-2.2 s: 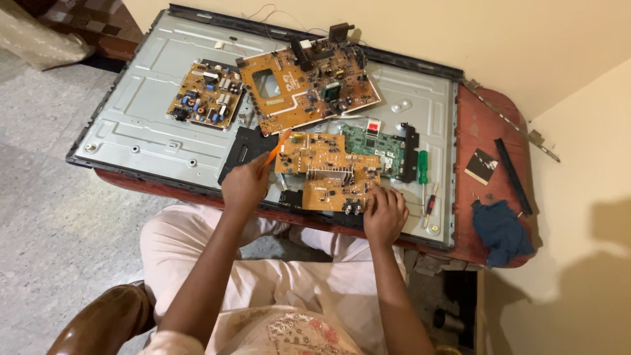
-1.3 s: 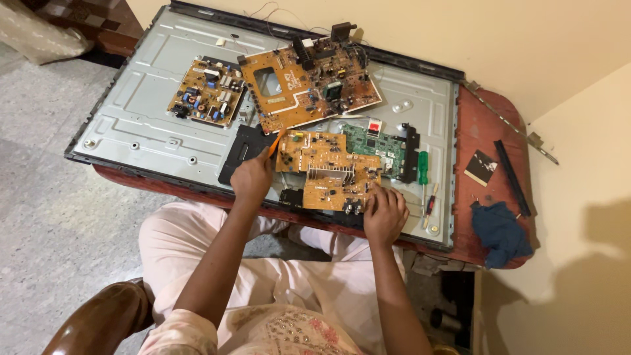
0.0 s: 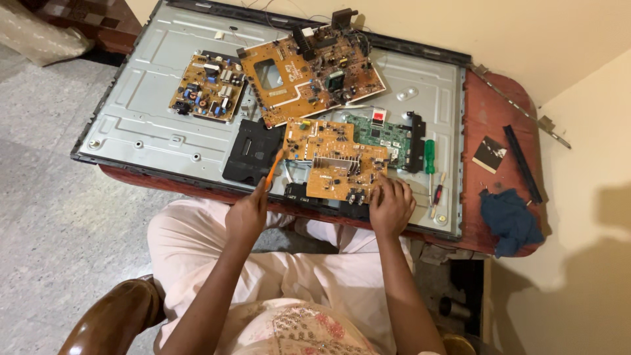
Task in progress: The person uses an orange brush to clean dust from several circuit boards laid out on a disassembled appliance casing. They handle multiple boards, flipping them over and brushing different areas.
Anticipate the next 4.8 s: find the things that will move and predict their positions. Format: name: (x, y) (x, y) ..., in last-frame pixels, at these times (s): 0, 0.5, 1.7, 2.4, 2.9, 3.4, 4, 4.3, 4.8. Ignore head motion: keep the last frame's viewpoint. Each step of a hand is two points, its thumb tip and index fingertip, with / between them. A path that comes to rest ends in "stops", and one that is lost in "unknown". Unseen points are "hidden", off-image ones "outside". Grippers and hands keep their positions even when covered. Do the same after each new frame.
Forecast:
orange toothbrush: (272, 172) (297, 155) (327, 146) (299, 157) (288, 161) (272, 168) (285, 169) (292, 153) (285, 162)
left hand: (266, 194)/(265, 179) (290, 171)/(291, 158) (310, 137)/(322, 140) (292, 159)/(300, 154) (269, 170)/(281, 162) (255, 181)/(265, 167) (272, 187)/(279, 172) (282, 179)/(288, 155) (266, 181)/(279, 163)

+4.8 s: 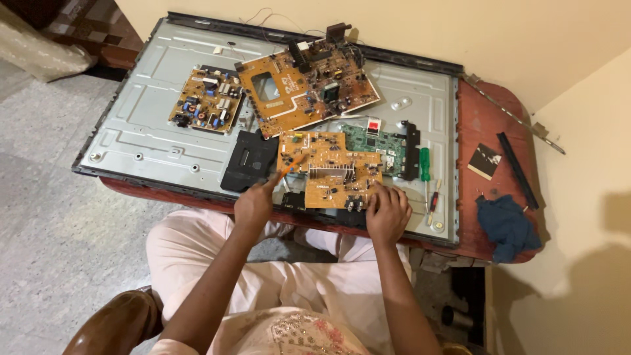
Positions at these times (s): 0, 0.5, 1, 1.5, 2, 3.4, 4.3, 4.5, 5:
orange toothbrush: (285, 171) (277, 173) (288, 172) (298, 173) (280, 179) (270, 169) (281, 157) (278, 175) (276, 180)
left hand: (267, 189)/(279, 172) (264, 185)/(272, 170) (272, 189)/(282, 175) (284, 187)/(297, 172) (265, 198)/(273, 183) (264, 190)/(265, 171) (278, 170)/(279, 155) (269, 194)/(271, 178) (269, 201)/(270, 182)

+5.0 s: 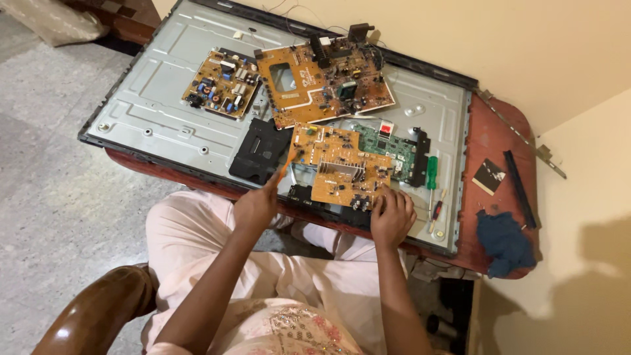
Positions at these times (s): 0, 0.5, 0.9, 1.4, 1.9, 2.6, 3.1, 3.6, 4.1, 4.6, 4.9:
orange toothbrush: (283, 171) (308, 166) (299, 157) (335, 154) (325, 148) (313, 150) (292, 142) (310, 139) (291, 150) (288, 152) (298, 158)
left hand: (275, 191)/(276, 173) (300, 179)/(306, 164) (284, 168)/(291, 158) (323, 154)/(334, 148) (313, 147)/(319, 145) (295, 146)/(305, 145) (278, 145)/(287, 140) (297, 149)/(309, 139) (281, 168)/(288, 152) (281, 170)/(286, 156) (289, 171)/(293, 165)

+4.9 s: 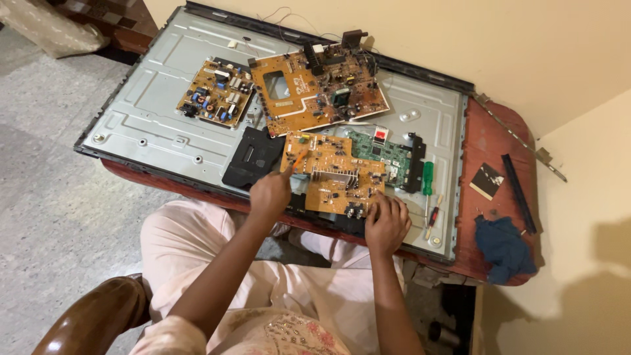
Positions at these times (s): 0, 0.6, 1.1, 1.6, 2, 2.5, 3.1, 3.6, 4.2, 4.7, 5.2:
orange toothbrush: (295, 164) (289, 186) (272, 182) (324, 198) (291, 200) (312, 203) (333, 218) (332, 216) (332, 213) (325, 216) (328, 210)
left hand: (286, 178)/(291, 171) (280, 200)/(286, 185) (259, 193)/(261, 183) (307, 203)/(314, 196) (277, 208)/(284, 197) (296, 211)/(302, 201) (312, 225)/(322, 215) (309, 219)/(321, 210) (310, 218)/(322, 207) (309, 220)/(317, 213) (311, 212)/(319, 203)

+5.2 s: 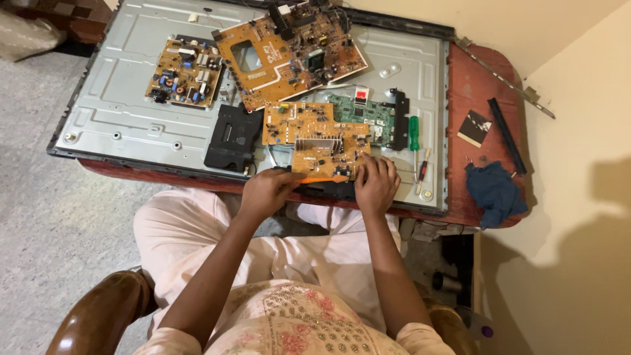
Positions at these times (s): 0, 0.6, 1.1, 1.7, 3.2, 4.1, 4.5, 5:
orange toothbrush: (314, 180) (295, 156) (298, 150) (282, 151) (288, 152) (313, 153) (286, 155) (274, 154)
left hand: (296, 185)/(303, 175) (278, 167)/(284, 155) (284, 164)/(287, 151) (268, 163)/(274, 150) (276, 166)/(280, 152) (301, 164)/(307, 150) (271, 171)/(277, 155) (260, 165)/(268, 151)

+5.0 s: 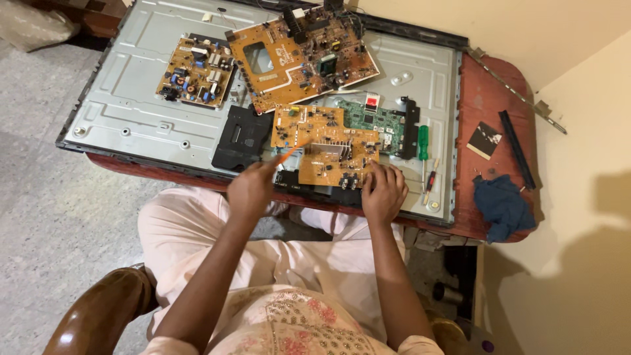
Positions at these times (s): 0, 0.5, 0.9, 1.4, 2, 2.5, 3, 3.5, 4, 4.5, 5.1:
orange toothbrush: (284, 158) (270, 154) (311, 153) (330, 164) (332, 179) (297, 169) (319, 169) (326, 173) (231, 160) (230, 156) (256, 167)
left hand: (270, 168)/(278, 154) (259, 170)/(261, 154) (297, 170)/(305, 153) (323, 180)/(328, 162) (316, 195)/(321, 179) (297, 188)/(294, 174) (317, 191)/(314, 176) (319, 195)/(321, 181) (230, 181)/(227, 169) (228, 177)/(224, 161) (247, 186)/(247, 172)

